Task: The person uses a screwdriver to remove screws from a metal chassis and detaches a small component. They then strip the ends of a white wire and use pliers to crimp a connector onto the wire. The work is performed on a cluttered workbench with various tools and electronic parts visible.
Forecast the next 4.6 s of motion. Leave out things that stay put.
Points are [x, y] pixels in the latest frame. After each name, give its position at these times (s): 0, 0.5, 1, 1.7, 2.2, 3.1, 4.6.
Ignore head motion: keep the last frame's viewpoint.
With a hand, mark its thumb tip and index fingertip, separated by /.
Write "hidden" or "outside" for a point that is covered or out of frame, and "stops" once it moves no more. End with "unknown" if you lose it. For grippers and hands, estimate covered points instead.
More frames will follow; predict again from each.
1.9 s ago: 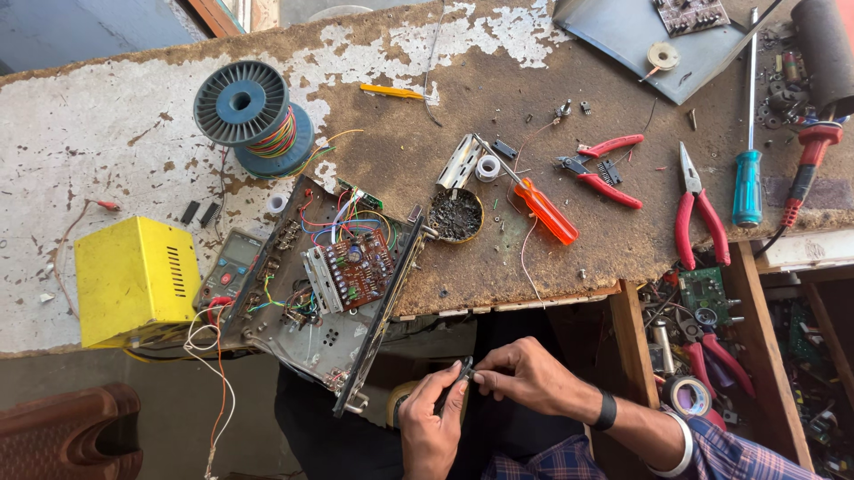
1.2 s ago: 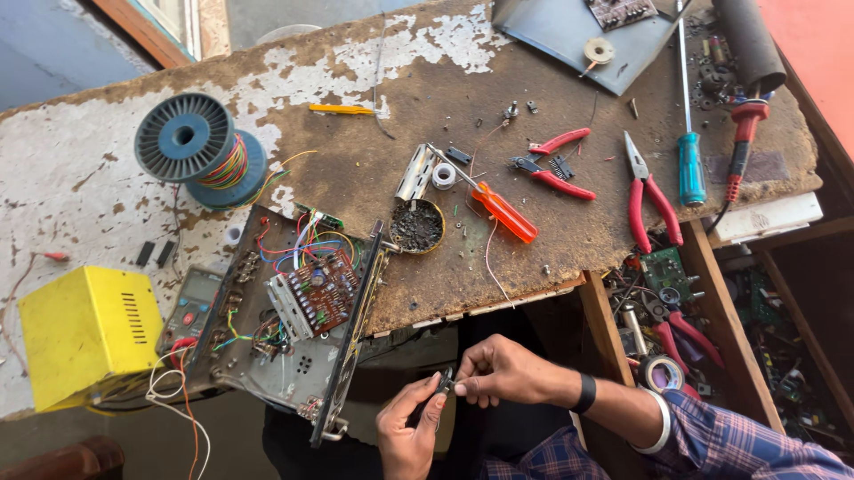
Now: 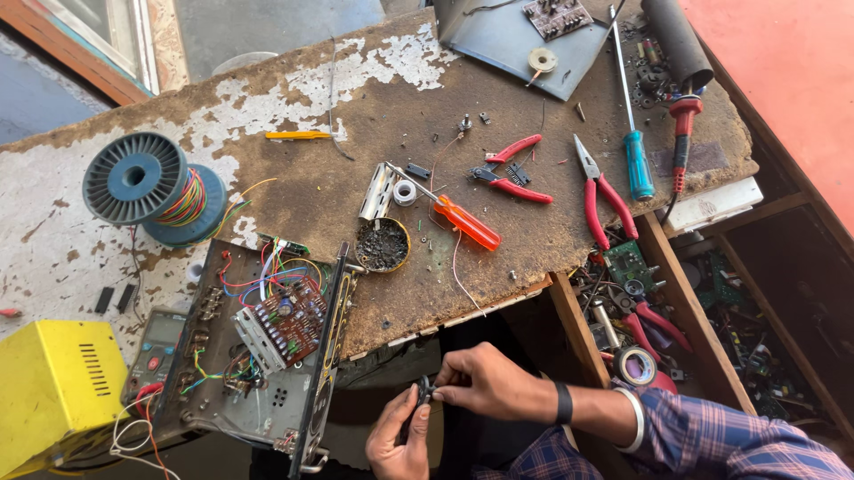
right hand: [437, 398]/[445, 388] [443, 396]/[450, 385] [441, 398]/[445, 391] [440, 393]/[441, 384] [451, 393]/[451, 386] [448, 392]/[452, 379] [431, 379]/[432, 383]

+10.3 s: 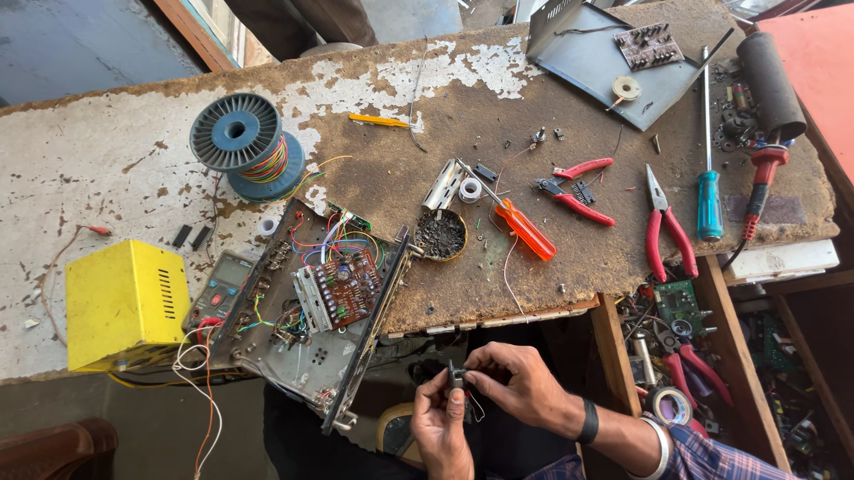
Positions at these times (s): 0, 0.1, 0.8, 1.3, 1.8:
small black component with white wire: [455, 379] [454, 378] [441, 389] [443, 390] [433, 396]
left hand: [459, 390]/[451, 373] [452, 388]/[448, 371] [439, 385]/[429, 358] [442, 389]/[435, 360] [427, 394]/[416, 367]
right hand: [470, 379]/[472, 367] [471, 378]/[473, 367] [482, 370]/[469, 377] [520, 231]/[508, 222] [498, 274]/[491, 265]

